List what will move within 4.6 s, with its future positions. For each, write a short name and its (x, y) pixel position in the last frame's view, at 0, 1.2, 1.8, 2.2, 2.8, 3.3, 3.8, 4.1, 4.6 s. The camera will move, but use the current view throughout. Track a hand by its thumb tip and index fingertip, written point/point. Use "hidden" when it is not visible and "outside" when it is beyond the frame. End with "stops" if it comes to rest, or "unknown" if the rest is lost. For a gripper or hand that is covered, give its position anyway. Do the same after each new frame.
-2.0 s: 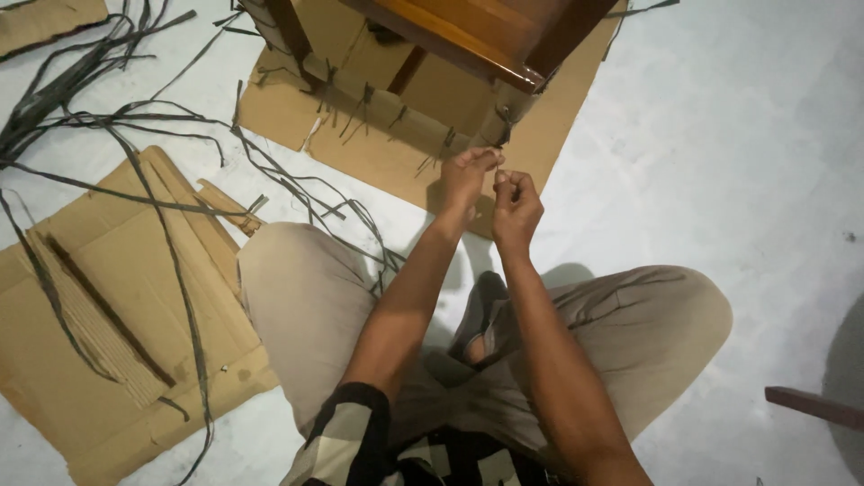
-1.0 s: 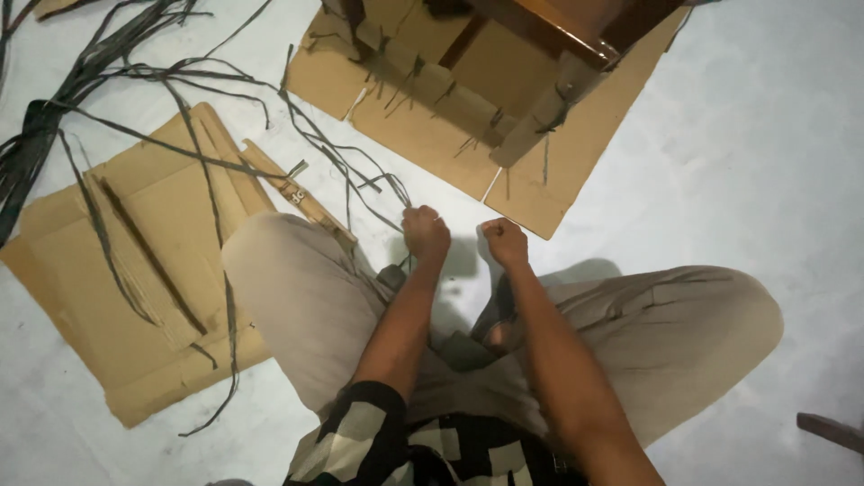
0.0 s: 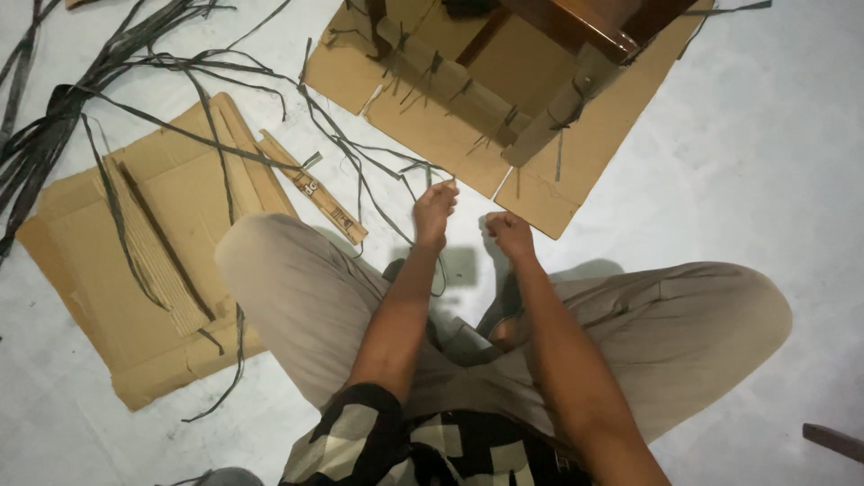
small metal cutter: hidden hidden (557, 246) (564, 234) (576, 215) (565, 215) (544, 185) (552, 176) hidden
short black plastic tie: (432, 169) (482, 176) (549, 198) (552, 191) (562, 156) (549, 162) (539, 163) (538, 169) (530, 178)
black plastic strap length: (427, 182) (441, 194) stops
left hand: (453, 189)/(452, 186) (504, 199)/(500, 203) (490, 164)/(488, 161) (528, 146)/(517, 123) (522, 149)/(519, 130) (507, 154)/(502, 167) (512, 173)/(514, 172) (525, 177)/(522, 173) (530, 178)/(524, 180)
right hand: (490, 219)/(488, 218) (514, 197)/(507, 191) (569, 207)/(567, 208) (607, 129)/(599, 137) (570, 147)/(560, 149) (568, 160)/(560, 164) (541, 182)/(537, 182) (533, 183)/(529, 191) (524, 195)/(524, 200)

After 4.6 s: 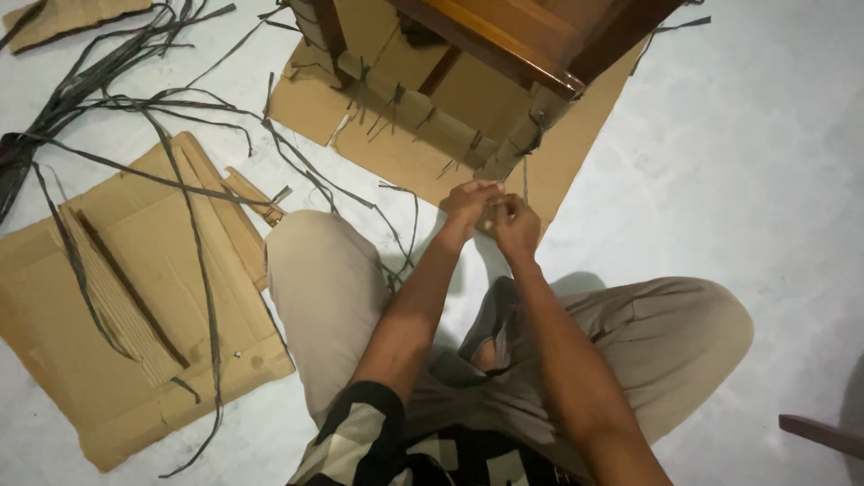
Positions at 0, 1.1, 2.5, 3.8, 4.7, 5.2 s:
left hand: (503, 185)/(498, 188) (493, 188)/(494, 190) (484, 201)/(485, 204) (473, 189)/(473, 188) (483, 200)/(494, 195) (494, 173)/(500, 186)
right hand: (498, 203)/(498, 208) (500, 194)/(500, 192) (504, 203)/(506, 192) (535, 178)/(533, 175) (507, 191)/(506, 184) (504, 189)/(506, 189)

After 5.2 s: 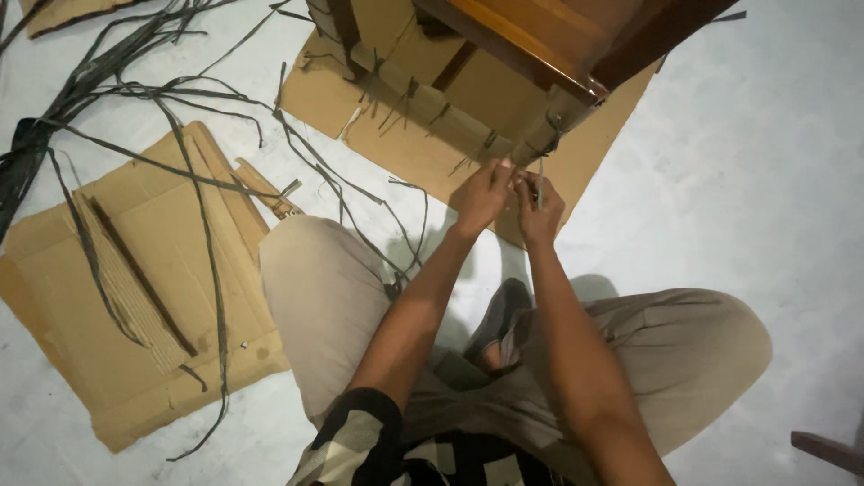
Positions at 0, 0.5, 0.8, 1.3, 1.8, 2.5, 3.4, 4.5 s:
left hand: (506, 162)/(512, 176) (511, 166)/(511, 175) (509, 170)/(510, 177) (510, 175)/(512, 176) (510, 178)/(511, 173) (506, 174)/(501, 169) (508, 161)/(506, 159) (468, 171)/(470, 163)
right hand: (516, 178)/(518, 178) (514, 184)/(512, 185) (515, 174)/(520, 182) (518, 179)/(517, 174) (517, 179)/(523, 175) (512, 181)/(511, 173) (518, 182)/(516, 189) (502, 200)/(500, 204)

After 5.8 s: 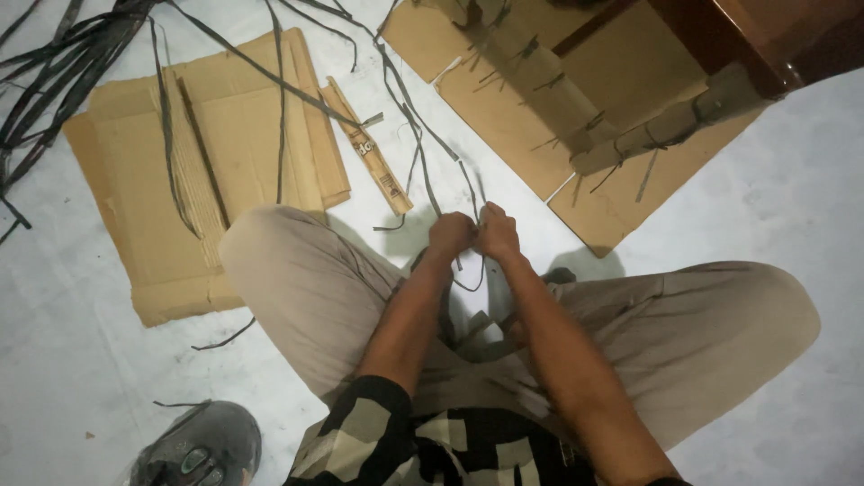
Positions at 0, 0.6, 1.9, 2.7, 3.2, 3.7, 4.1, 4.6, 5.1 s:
small metal cutter: hidden hidden hidden (630, 202) (638, 219) (637, 236) (636, 242) (631, 240) (620, 228)
short black plastic tie: (473, 277) (492, 260) (527, 193) (559, 251) (590, 233) (607, 240) (608, 239) (583, 213) (571, 205)
black plastic strap length: (470, 186) (492, 175) (491, 184) stops
left hand: (469, 234)/(471, 234) (500, 197)/(498, 198) (538, 198)/(536, 201) (568, 189)/(570, 179) (589, 197)/(587, 185) (571, 200)/(573, 177) (567, 179)/(568, 191) (557, 185)/(557, 185) (556, 186)/(556, 186)
right hand: (476, 234)/(482, 211) (503, 214)/(503, 205) (546, 209)/(547, 213) (637, 213)/(634, 220) (642, 178)/(643, 177) (649, 167)/(648, 168) (647, 171)/(644, 173) (621, 193)/(616, 196) (612, 190)/(602, 208)

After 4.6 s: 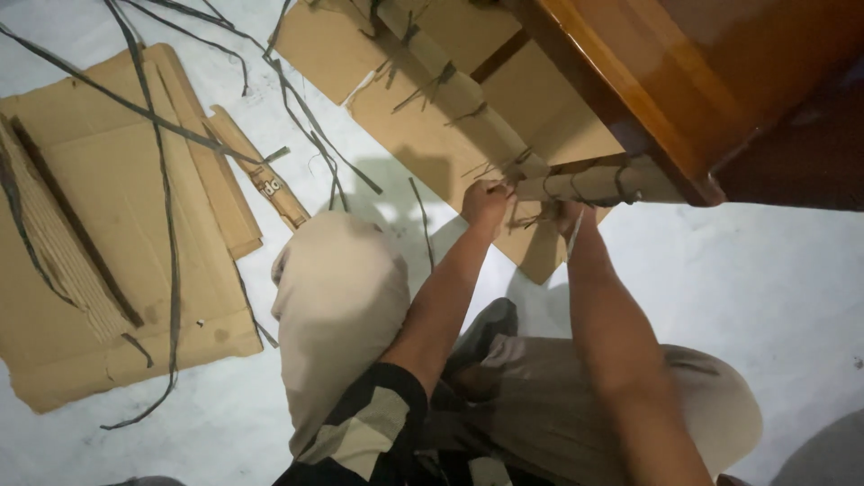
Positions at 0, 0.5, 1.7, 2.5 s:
short black plastic tie: (529, 209) (518, 205) (527, 195) (521, 185)
left hand: (504, 187)/(502, 183) (501, 186)/(502, 184) (516, 199)/(518, 200) (520, 198)/(518, 194)
right hand: (565, 184)/(559, 184) (559, 187)/(550, 208) (541, 204)/(529, 201) (509, 228)/(510, 226)

